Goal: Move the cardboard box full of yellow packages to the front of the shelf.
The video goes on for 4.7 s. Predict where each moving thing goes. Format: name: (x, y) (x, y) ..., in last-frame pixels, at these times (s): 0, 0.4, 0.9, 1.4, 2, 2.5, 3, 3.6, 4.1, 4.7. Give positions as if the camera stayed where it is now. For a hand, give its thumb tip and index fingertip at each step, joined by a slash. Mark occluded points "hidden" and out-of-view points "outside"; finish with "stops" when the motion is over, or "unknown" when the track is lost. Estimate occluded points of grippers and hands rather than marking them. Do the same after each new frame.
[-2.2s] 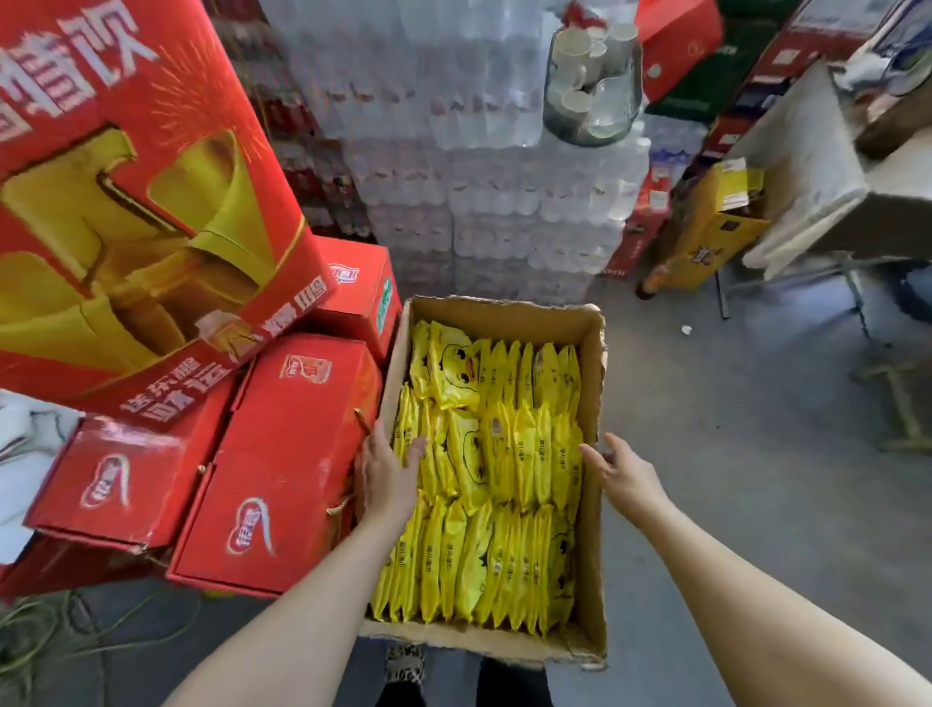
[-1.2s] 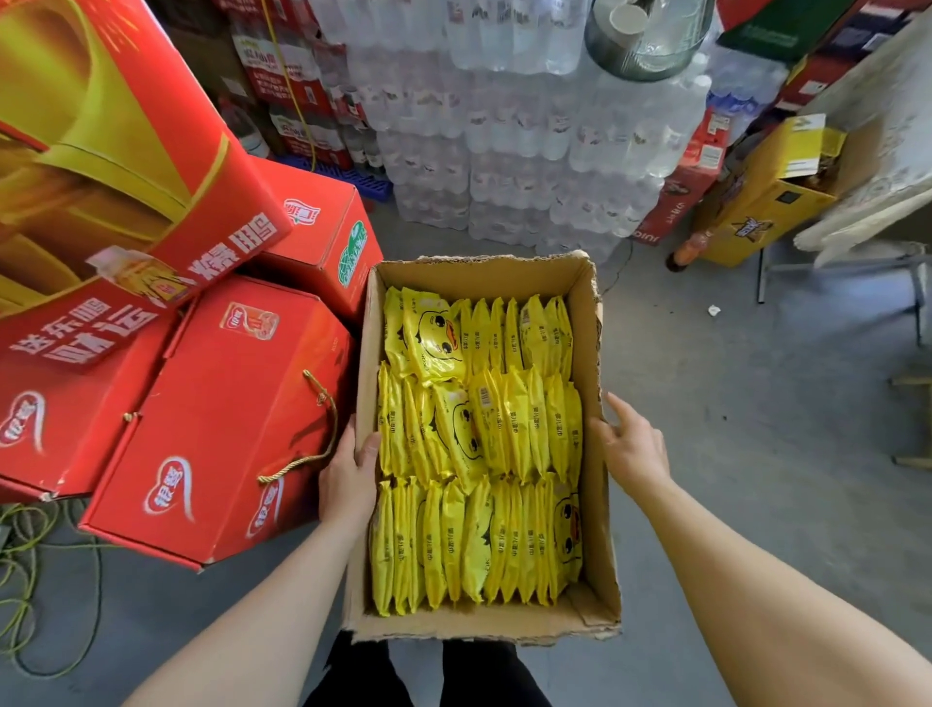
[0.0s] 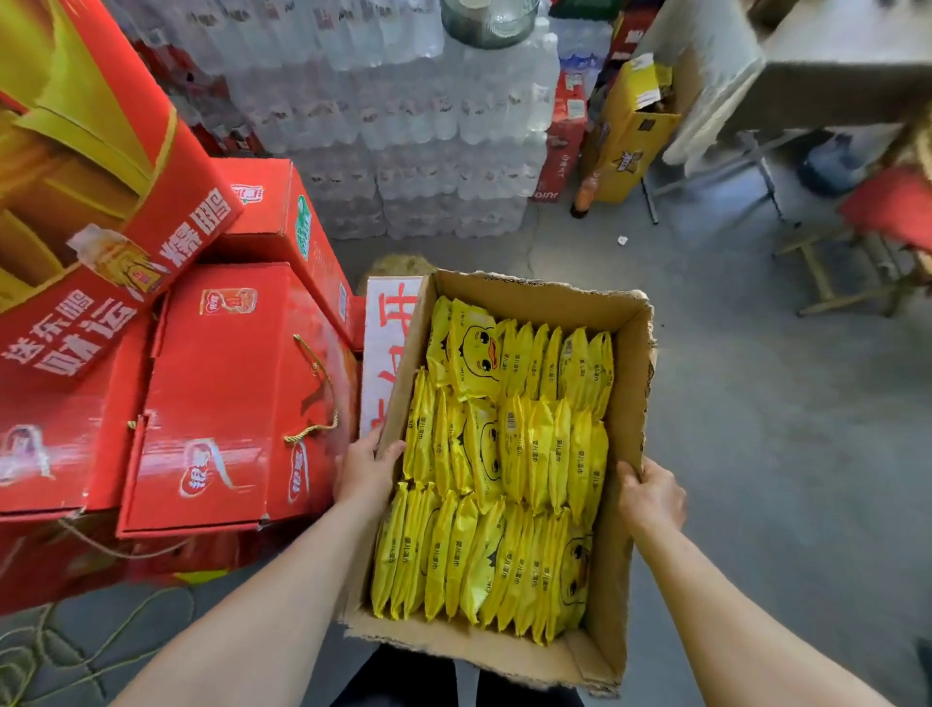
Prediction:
cardboard box of yellow packages: (498, 474) (572, 597) outside outside outside outside hidden hidden hidden outside
left hand: (401, 442)/(386, 422) (504, 531)/(498, 512) outside outside outside unknown
right hand: (628, 460)/(620, 462) (748, 680)/(736, 685) outside outside unknown

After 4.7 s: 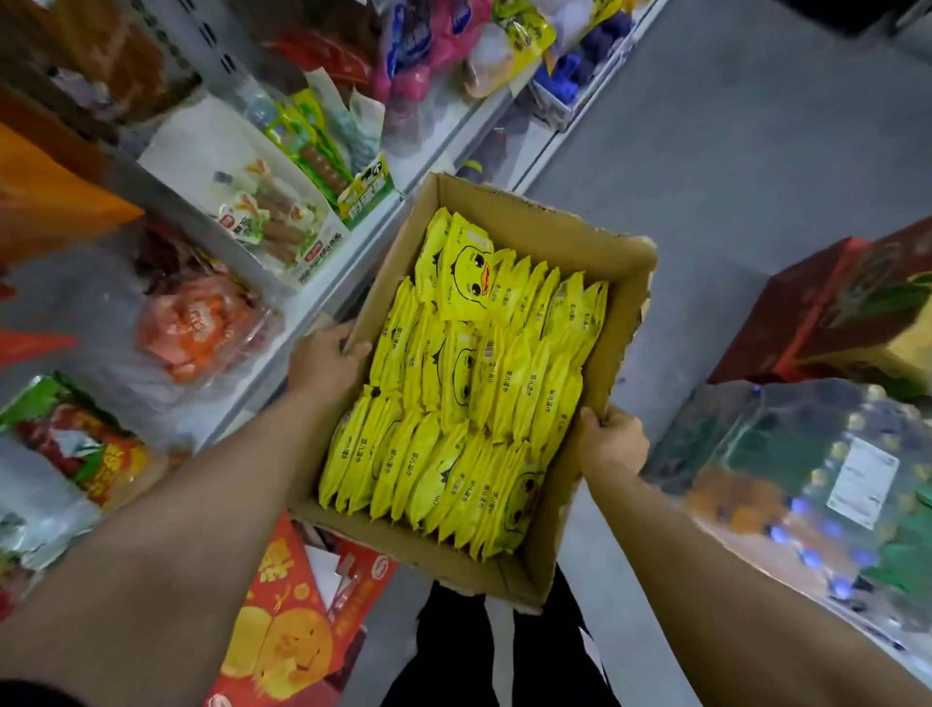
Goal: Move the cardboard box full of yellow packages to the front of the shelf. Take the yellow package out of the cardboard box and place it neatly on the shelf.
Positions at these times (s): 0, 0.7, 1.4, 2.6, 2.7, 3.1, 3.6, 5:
cardboard box of yellow packages: (473, 386) (466, 375) (467, 374) (459, 346) stops
yellow duck package: hidden hidden hidden (478, 477) (478, 477) (491, 481) (454, 443) outside
yellow duck package: hidden hidden hidden (530, 410) (530, 410) (527, 407) (535, 345) outside
left hand: (368, 343)/(366, 326) (366, 320)/(363, 300) (373, 367)/(353, 350) (489, 487)/(463, 485) (490, 487)/(468, 489) (487, 489)/(482, 491) (413, 425)/(407, 429) outside
right hand: (591, 408)/(584, 419) (570, 412)/(566, 424) (557, 382)/(586, 388) (549, 425)/(547, 412) (551, 426)/(544, 410) (543, 403)/(543, 403) (502, 303)/(501, 292) outside

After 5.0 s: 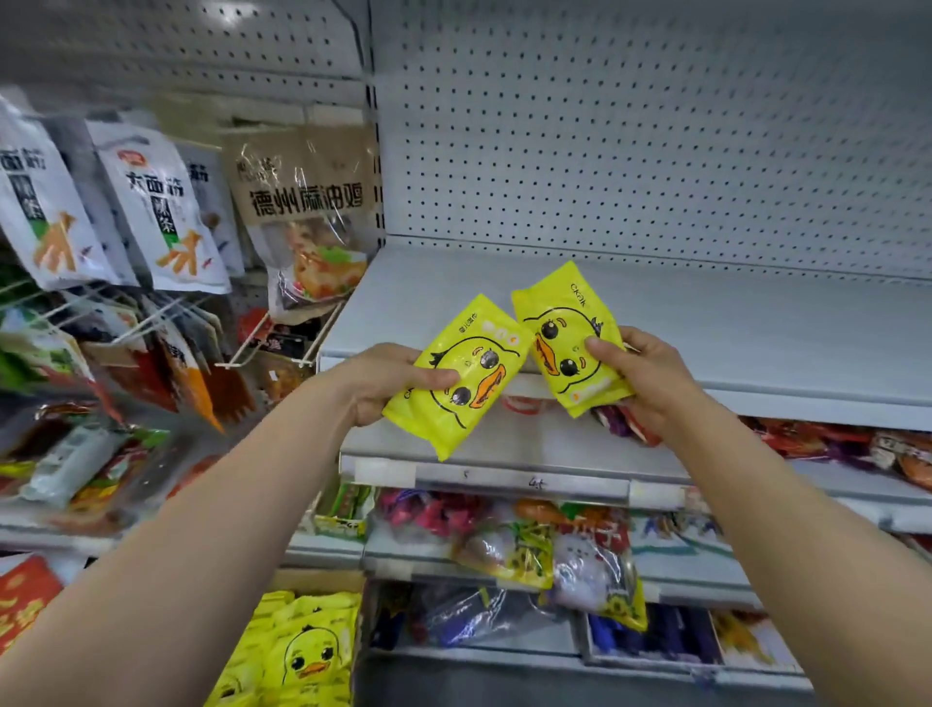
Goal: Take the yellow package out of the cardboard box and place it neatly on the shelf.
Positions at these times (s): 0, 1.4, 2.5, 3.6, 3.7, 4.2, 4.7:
yellow duck package: (459, 376) (431, 251) (432, 234) (432, 204) (432, 204) (432, 204) hidden
yellow duck package: (571, 338) (530, 237) (517, 242) (439, 246) (432, 245) (427, 241) (431, 233)
left hand: (455, 383)/(457, 385) (428, 252)/(426, 228) (421, 233)/(414, 203) (429, 237)/(427, 209) (421, 238)/(415, 213) (413, 229)/(404, 207) (410, 228)/(397, 195)
right hand: (585, 347)/(591, 339) (538, 230)/(546, 221) (523, 233)/(532, 227) (444, 233)/(449, 221) (437, 233)/(442, 220) (443, 246)/(459, 219) (458, 240)/(477, 211)

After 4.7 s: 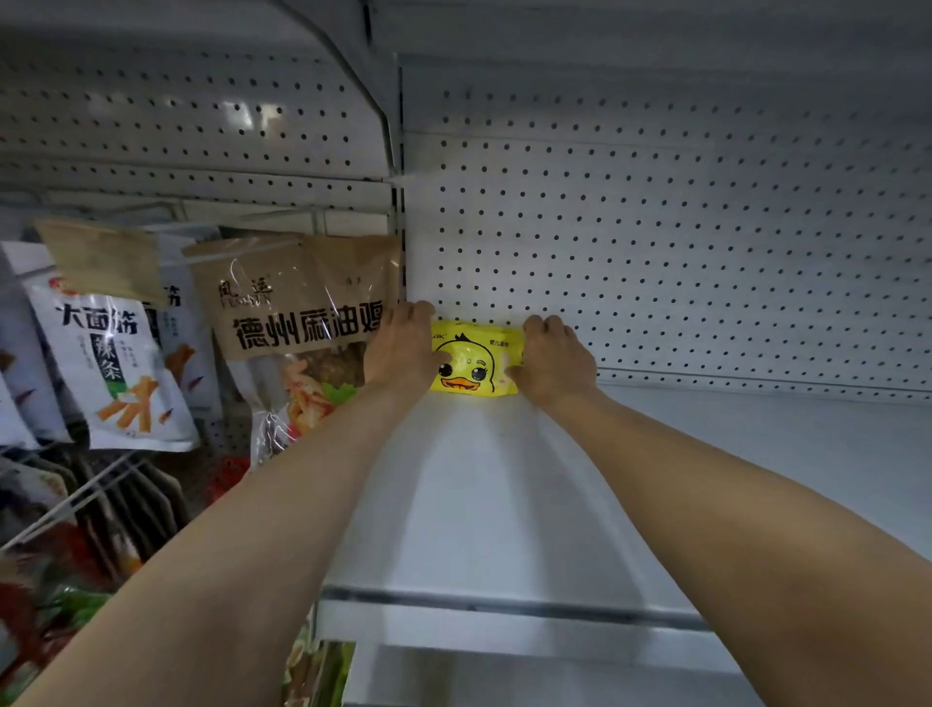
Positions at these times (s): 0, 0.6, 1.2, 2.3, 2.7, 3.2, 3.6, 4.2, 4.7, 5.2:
yellow duck package: hidden hidden hidden hidden hidden outside outside outside outside (664, 594)
left hand: (446, 355)/(428, 315) (450, 489)/(412, 411) outside outside outside outside outside outside outside outside
right hand: (508, 369)/(531, 331) (558, 446)/(544, 378) outside outside outside outside outside outside outside (672, 577)/(680, 563)

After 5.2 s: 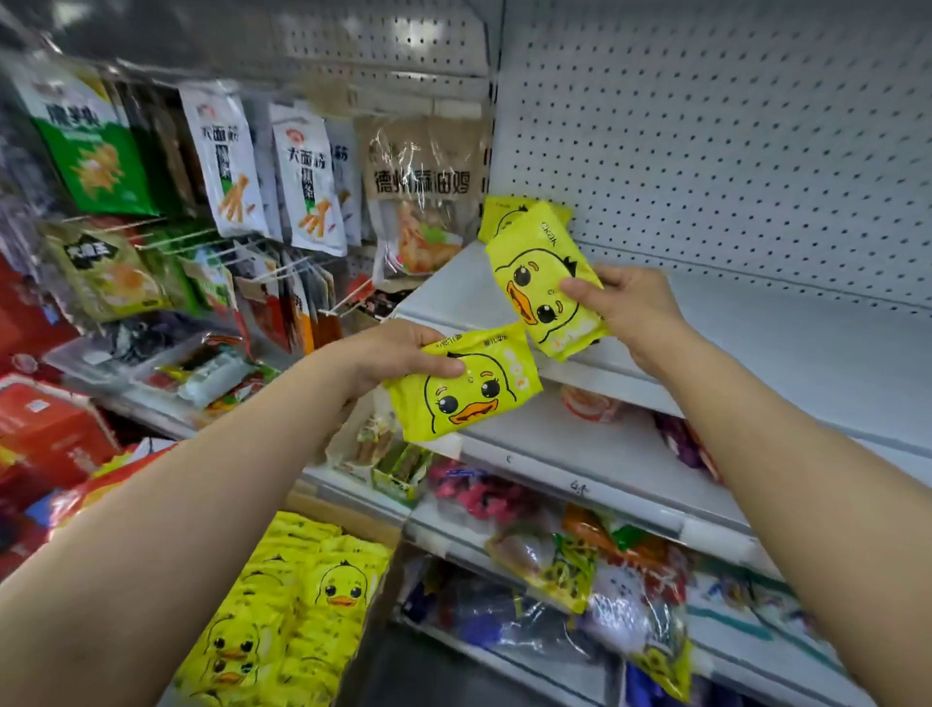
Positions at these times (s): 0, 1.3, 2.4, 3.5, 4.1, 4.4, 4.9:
yellow duck package: (465, 383) (512, 239) (518, 208) hidden hidden hidden hidden
yellow duck package: (546, 283) (604, 216) (513, 241) (514, 232) stops
left hand: (461, 373)/(462, 368) (515, 236)/(516, 210) (506, 235)/(504, 210) (449, 306)/(429, 254) (246, 375)/(220, 329) (179, 387)/(165, 357) (199, 502)/(200, 481)
right hand: (560, 286)/(566, 280) (614, 209)/(625, 203) (520, 237)/(531, 217) (506, 293)/(511, 246) (297, 369)/(298, 312) (215, 385)/(221, 340) (245, 502)/(266, 477)

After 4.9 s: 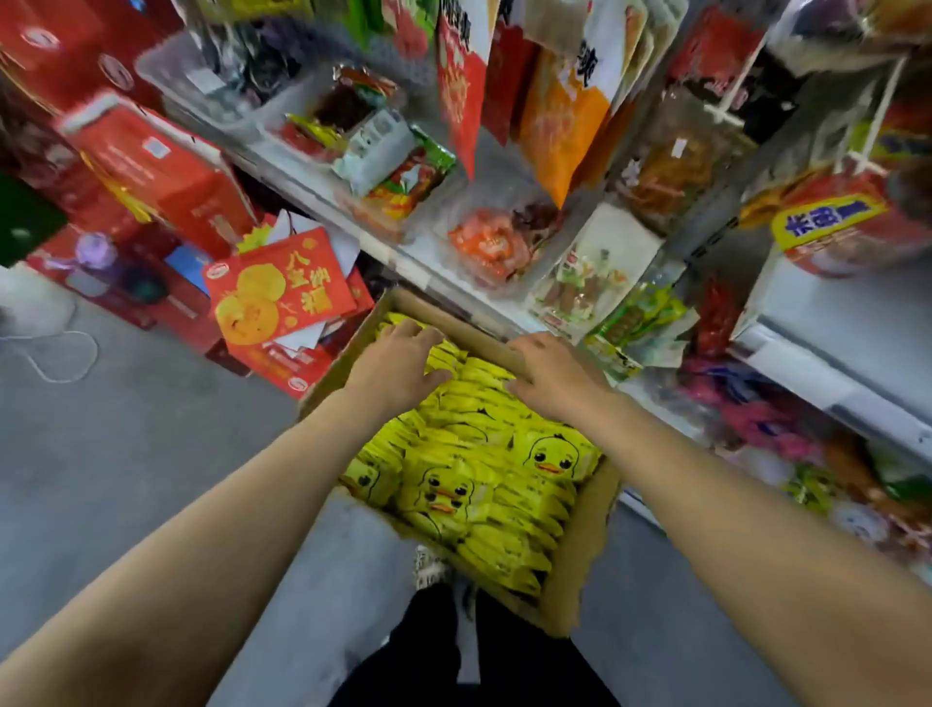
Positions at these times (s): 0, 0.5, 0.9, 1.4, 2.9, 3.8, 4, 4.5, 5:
yellow duck package: (444, 488) (444, 488) (456, 494) (461, 479) outside outside outside hidden hidden
yellow duck package: hidden (456, 447) (456, 448) (477, 441) outside outside outside outside outside
left hand: (448, 374)/(435, 339) (440, 483)/(440, 447) (452, 499)/(448, 459) (455, 482)/(436, 485) outside outside outside outside outside
right hand: (501, 384)/(513, 346) (468, 466)/(472, 445) (466, 463)/(473, 444) (497, 438)/(502, 435) outside outside outside outside outside

